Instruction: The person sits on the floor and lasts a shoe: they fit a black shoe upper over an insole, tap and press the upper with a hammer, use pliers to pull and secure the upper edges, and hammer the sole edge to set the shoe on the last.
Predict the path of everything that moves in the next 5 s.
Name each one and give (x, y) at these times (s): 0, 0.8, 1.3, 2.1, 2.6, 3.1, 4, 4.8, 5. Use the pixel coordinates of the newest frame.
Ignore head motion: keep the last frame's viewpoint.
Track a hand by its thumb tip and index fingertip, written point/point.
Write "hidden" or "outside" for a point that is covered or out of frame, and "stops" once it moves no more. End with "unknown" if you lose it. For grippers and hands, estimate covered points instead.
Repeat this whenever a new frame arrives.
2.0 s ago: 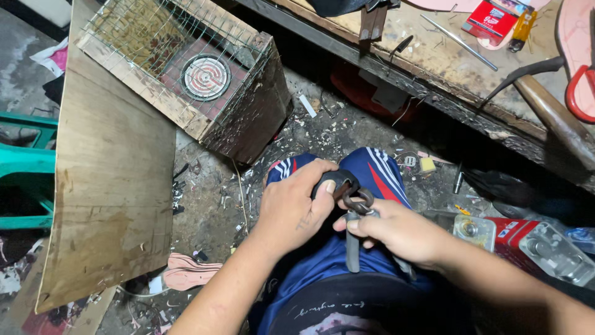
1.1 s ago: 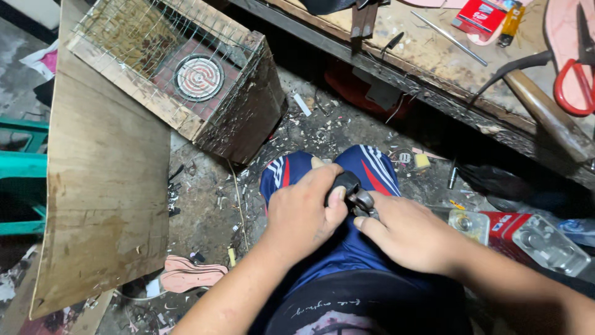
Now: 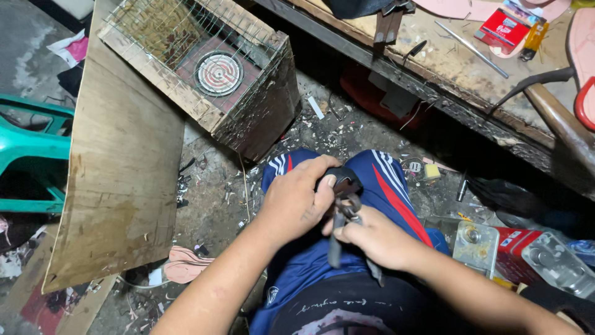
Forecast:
black shoe upper on a last with pink insole: (341, 182) (339, 180) (334, 181) (325, 176) (322, 180) (324, 177) (328, 185) (321, 178) (319, 185)
metal pliers with gray handles: (348, 228) (345, 207) (335, 227) (333, 203) (323, 221) (333, 217) (344, 232) (332, 210) (329, 223)
left hand: (331, 181)/(337, 164) (331, 176)/(339, 154) (320, 171)/(324, 157) (313, 177)/(315, 156) (305, 179)/(308, 165) (307, 174)/(308, 162) (313, 197)/(313, 179) (313, 187)/(307, 170) (308, 194)/(303, 170)
right hand: (339, 230)/(330, 228) (338, 215)/(346, 208) (329, 236)/(316, 225) (319, 200)/(324, 198) (314, 233)/(313, 221) (329, 217)/(310, 214) (332, 238)/(323, 238) (320, 208)/(328, 203) (326, 238)/(335, 220)

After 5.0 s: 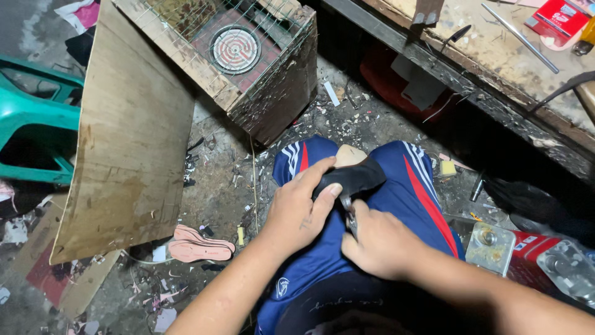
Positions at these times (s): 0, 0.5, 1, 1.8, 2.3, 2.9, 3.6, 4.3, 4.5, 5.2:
metal pliers with gray handles: (351, 216) (353, 227) (354, 206) (345, 227) (349, 204) (339, 205) (348, 205) stops
left hand: (337, 185)/(332, 158) (332, 180)/(329, 163) (330, 185)/(326, 166) (327, 175)/(324, 162) (324, 184)/(323, 169) (325, 179)/(326, 164) (327, 189)/(325, 168) (324, 183)/(322, 164) (328, 190)/(323, 169) (331, 191)/(322, 171)
right hand: (346, 231)/(356, 213) (342, 231)/(329, 219) (338, 206)/(349, 206) (336, 229)/(324, 212) (338, 207)/(347, 201) (345, 222)/(350, 201) (338, 215)/(341, 207) (338, 219)/(339, 210) (349, 224)/(349, 222) (346, 220)/(350, 224)

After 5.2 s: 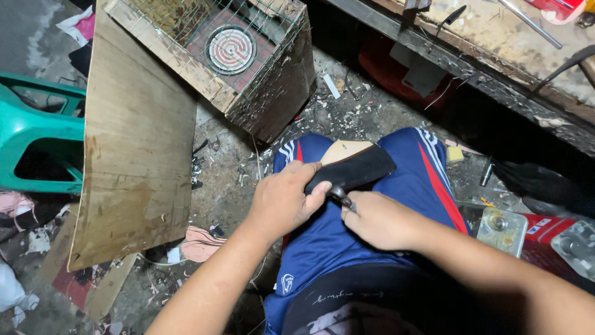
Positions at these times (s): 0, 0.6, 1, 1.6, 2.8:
black shoe upper on a last with pink insole: (348, 167) (341, 169) (371, 193) (373, 168) (381, 171)
metal pliers with gray handles: (347, 203) (373, 212) (508, 76) (516, 30) (516, 30)
hammer with wooden handle: (589, 72) (589, 72) (589, 72) hidden (532, 106)
left hand: (328, 187)/(319, 167) (324, 184)/(307, 169) (376, 182)/(357, 153) (362, 109)/(379, 115) (382, 104)/(396, 120)
right hand: (346, 214)/(351, 218) (373, 228)/(374, 202) (501, 103)/(520, 60) (558, 91)/(586, 70) (450, 163)/(460, 159)

